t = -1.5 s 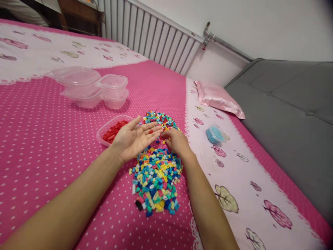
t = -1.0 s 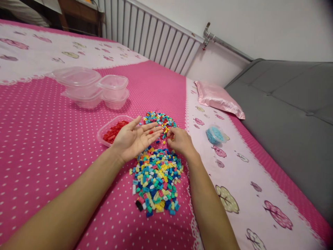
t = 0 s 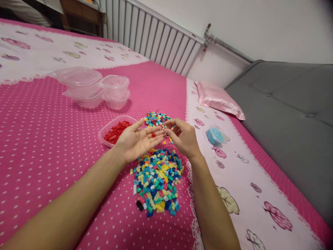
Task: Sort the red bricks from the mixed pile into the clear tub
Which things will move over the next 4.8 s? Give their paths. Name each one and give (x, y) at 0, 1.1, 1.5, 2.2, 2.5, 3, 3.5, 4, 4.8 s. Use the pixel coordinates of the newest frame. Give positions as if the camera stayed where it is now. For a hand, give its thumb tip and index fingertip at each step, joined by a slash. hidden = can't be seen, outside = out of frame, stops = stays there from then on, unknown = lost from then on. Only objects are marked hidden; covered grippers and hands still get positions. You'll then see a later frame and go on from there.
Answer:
right hand: (167, 129)/(165, 126) (172, 135)/(170, 133) (179, 130)/(178, 130) (168, 126)/(166, 124) (163, 128)/(160, 124) (168, 133)/(165, 131) (162, 140)/(160, 135) (164, 136)/(162, 136) (160, 128)/(157, 124)

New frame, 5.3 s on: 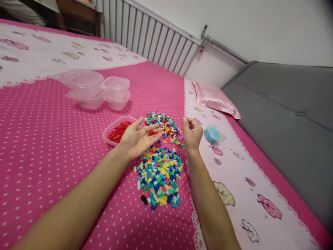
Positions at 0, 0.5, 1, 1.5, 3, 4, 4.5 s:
bunch of small red bricks: (152, 133) (146, 141) (113, 186) (14, 211) hidden hidden hidden
left hand: (145, 119)/(158, 125) (138, 128)/(155, 131) (102, 178)/(125, 165) (32, 193)/(46, 188) (63, 183)/(65, 189) (65, 179)/(63, 185) (58, 184)/(56, 190)
right hand: (186, 119)/(182, 119) (197, 144)/(192, 141) (197, 181)/(197, 170) (199, 188)/(199, 178) (197, 190)/(196, 179) unknown

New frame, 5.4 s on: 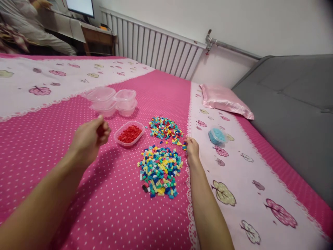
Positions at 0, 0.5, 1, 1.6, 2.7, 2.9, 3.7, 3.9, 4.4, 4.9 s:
left hand: (103, 119)/(103, 129) (126, 105)/(136, 114) (175, 122)/(174, 124) (156, 136)/(156, 132) (158, 141)/(159, 135) (159, 140)/(161, 136) (160, 139)/(161, 139) (160, 136)/(162, 137) (164, 138)/(165, 139) (159, 129)/(160, 133)

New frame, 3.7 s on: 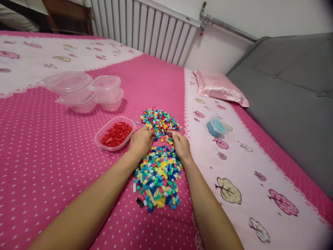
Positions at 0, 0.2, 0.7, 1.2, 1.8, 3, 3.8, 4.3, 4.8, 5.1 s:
left hand: (154, 137)/(155, 137) (154, 134)/(156, 135) (159, 136)/(160, 138) (153, 126)/(154, 131) (150, 130)/(152, 129) (146, 125)/(153, 126) (146, 123)/(157, 127) (145, 123)/(159, 126) (143, 122)/(155, 127) (143, 122)/(155, 127)
right hand: (174, 132)/(168, 131) (172, 132)/(167, 131) (168, 134)/(161, 138) (167, 135)/(161, 138) (163, 138)/(158, 137) (165, 137)/(160, 138) (163, 136)/(157, 125) (159, 140)/(152, 140) (181, 134)/(179, 128) (177, 137)/(175, 130)

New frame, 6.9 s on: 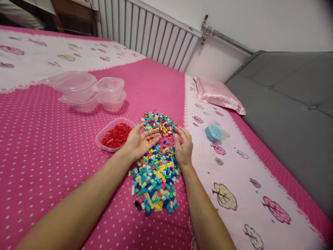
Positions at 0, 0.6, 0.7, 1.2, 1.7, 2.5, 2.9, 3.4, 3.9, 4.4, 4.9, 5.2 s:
right hand: (177, 134)/(174, 127) (166, 137)/(164, 126) (175, 134)/(174, 125) (175, 138)/(174, 136) (179, 138)/(174, 136) (178, 137)/(174, 134) (172, 134)/(167, 126) (170, 135)/(165, 127) (167, 139)/(166, 132) (169, 140)/(169, 136) (173, 141)/(171, 139) (172, 142)/(167, 141)

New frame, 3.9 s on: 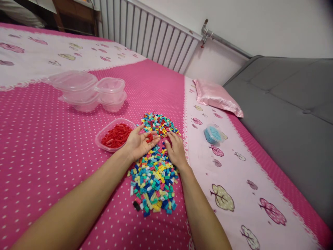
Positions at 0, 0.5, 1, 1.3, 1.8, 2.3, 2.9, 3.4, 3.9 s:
bunch of small red bricks: (149, 138) (149, 138) (149, 139) (149, 139) (149, 139) (149, 138) (149, 139) (155, 139) (159, 143)
left hand: (145, 127)/(154, 130) (145, 127)/(155, 130) (145, 127)/(154, 130) (145, 127)/(154, 129) (145, 127)/(154, 130) (145, 126)/(155, 130) (145, 127)/(155, 130) (150, 125)/(162, 132) (155, 130)/(166, 135)
right hand: (167, 140)/(166, 133) (168, 140)/(168, 137) (172, 142)/(170, 140) (171, 143)/(166, 142) (172, 142)/(168, 140) (176, 138)/(173, 134) (171, 142)/(168, 141) (179, 132)/(175, 130) (165, 137)/(161, 133)

